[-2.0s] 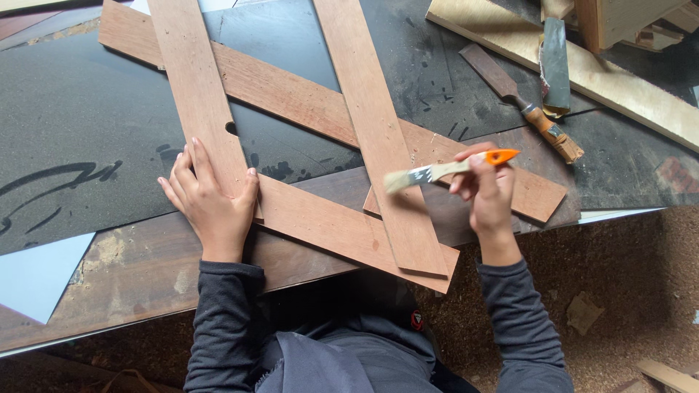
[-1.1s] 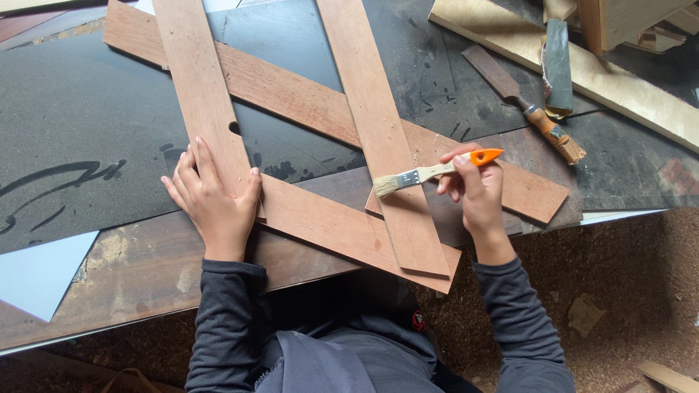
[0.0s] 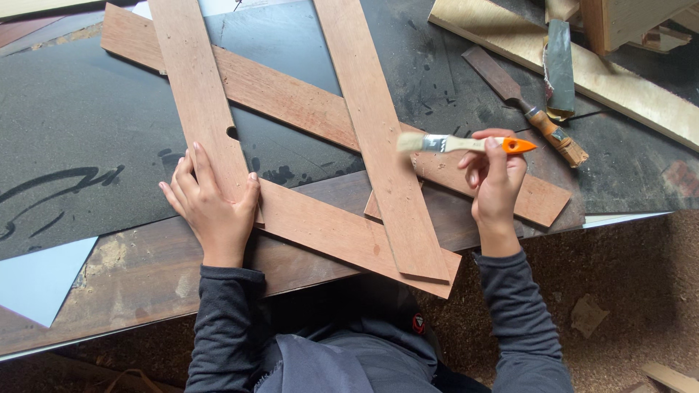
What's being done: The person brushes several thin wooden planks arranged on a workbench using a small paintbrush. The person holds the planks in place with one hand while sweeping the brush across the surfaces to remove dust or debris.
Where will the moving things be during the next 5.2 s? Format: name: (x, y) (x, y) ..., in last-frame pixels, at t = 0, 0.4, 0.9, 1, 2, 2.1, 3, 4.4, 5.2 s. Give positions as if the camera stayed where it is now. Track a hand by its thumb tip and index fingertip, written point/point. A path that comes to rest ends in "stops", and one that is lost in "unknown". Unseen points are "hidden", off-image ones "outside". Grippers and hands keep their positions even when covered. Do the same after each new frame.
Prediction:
small paintbrush with orange handle tip: (465, 144) (439, 156) (477, 136) (475, 149) (451, 219) (450, 218) (441, 216) (488, 215) (490, 226)
right hand: (492, 138)/(477, 138) (462, 146)/(447, 147) (504, 134)/(489, 133) (503, 144)/(488, 144) (476, 211)/(461, 210) (476, 210)/(460, 211) (466, 208)/(452, 209) (517, 216)/(502, 212) (519, 226)/(504, 222)

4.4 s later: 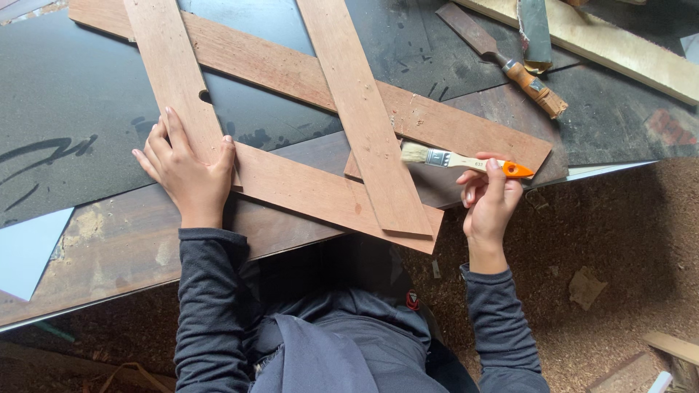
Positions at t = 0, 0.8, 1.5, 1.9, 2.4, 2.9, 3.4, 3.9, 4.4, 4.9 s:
small paintbrush with orange handle tip: (466, 163) (469, 173) (457, 195) (492, 181) (477, 183) (482, 110) (441, 78) (428, 62) (437, 17) (426, 68)
right hand: (494, 160)/(480, 159) (496, 170)/(482, 168) (481, 185)/(471, 185) (516, 185)/(505, 180) (499, 176)/(489, 178) (502, 92)/(489, 100) (448, 53)/(440, 68) (430, 37)/(424, 51) outside/(440, 8) (429, 40)/(426, 56)

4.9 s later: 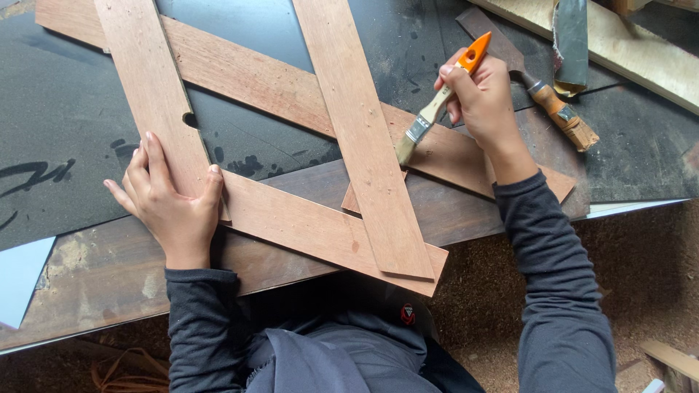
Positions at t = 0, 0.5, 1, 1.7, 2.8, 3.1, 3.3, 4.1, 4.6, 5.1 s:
small paintbrush with orange handle tip: (442, 98) (454, 56) (436, 85) (439, 92) (450, 52) (445, 100) (439, 77) (448, 56) (439, 86) (450, 98)
right hand: (448, 67)/(443, 84) (472, 31)/(460, 46) (439, 56)/(434, 73) (444, 65)/(438, 79) (469, 27)/(456, 39) (448, 70)/(445, 86) (443, 50)/(434, 68) (461, 36)/(449, 46) (445, 60)/(439, 72) (454, 69)/(450, 86)

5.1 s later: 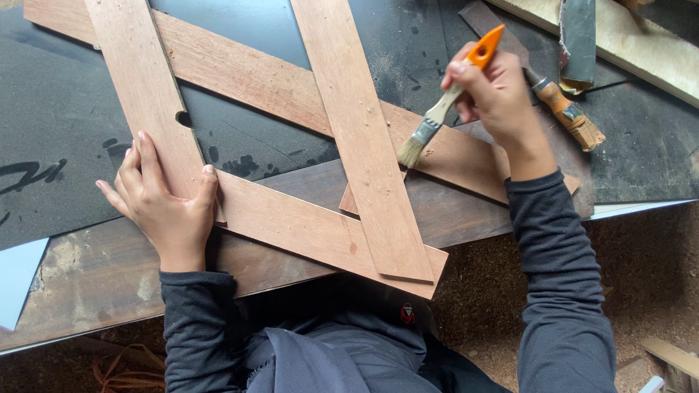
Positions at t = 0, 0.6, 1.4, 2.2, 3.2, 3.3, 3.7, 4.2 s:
small paintbrush with orange handle tip: (451, 96) (439, 92) (474, 65) (490, 84) (462, 112) (454, 116) (458, 85) (463, 105)
right hand: (455, 66)/(451, 84) (443, 64)/(438, 81) (498, 42)/(481, 54) (517, 56)/(500, 72) (478, 83)/(468, 97) (468, 86)/(457, 101) (472, 59)/(462, 71) (479, 77)/(468, 94)

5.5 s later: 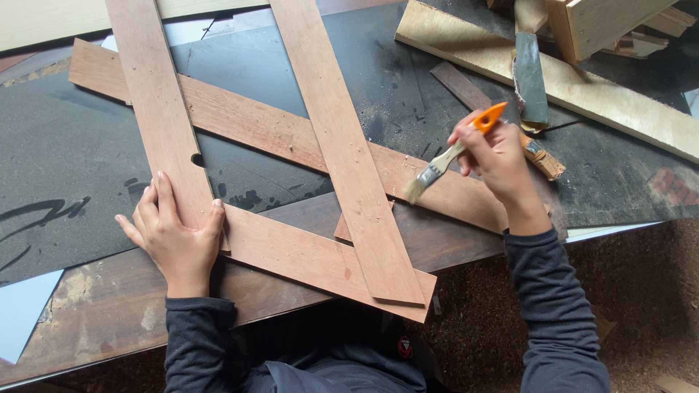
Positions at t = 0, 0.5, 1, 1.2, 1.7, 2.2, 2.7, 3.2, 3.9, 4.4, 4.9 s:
small paintbrush with orange handle tip: (453, 152) (470, 134) (475, 112) (444, 151) (444, 150) (448, 147) (440, 141) (454, 140) (435, 147) (428, 113) (454, 98)
right hand: (464, 129)/(455, 142) (486, 111)/(472, 124) (500, 94)/(484, 104) (455, 125)/(447, 141) (455, 125)/(445, 139) (462, 122)/(454, 136) (454, 121)/(443, 132) (467, 112)/(457, 128) (443, 122)/(437, 135) (446, 87)/(434, 103) (475, 80)/(459, 92)

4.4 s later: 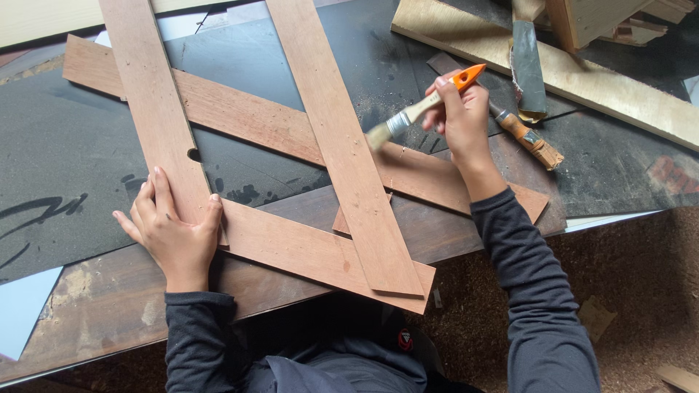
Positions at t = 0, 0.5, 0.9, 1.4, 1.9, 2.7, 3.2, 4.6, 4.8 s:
small paintbrush with orange handle tip: (425, 106) (450, 90) (427, 116) (472, 136) (485, 138) (507, 135) (487, 146) (376, 129) (337, 120)
right hand: (442, 79)/(430, 95) (471, 71)/(455, 84) (442, 97)/(431, 106) (493, 114)/(478, 127) (509, 121)/(493, 128) (534, 123)/(517, 130) (511, 130)/(493, 138) (380, 110)/(375, 120) (331, 101)/(332, 108)

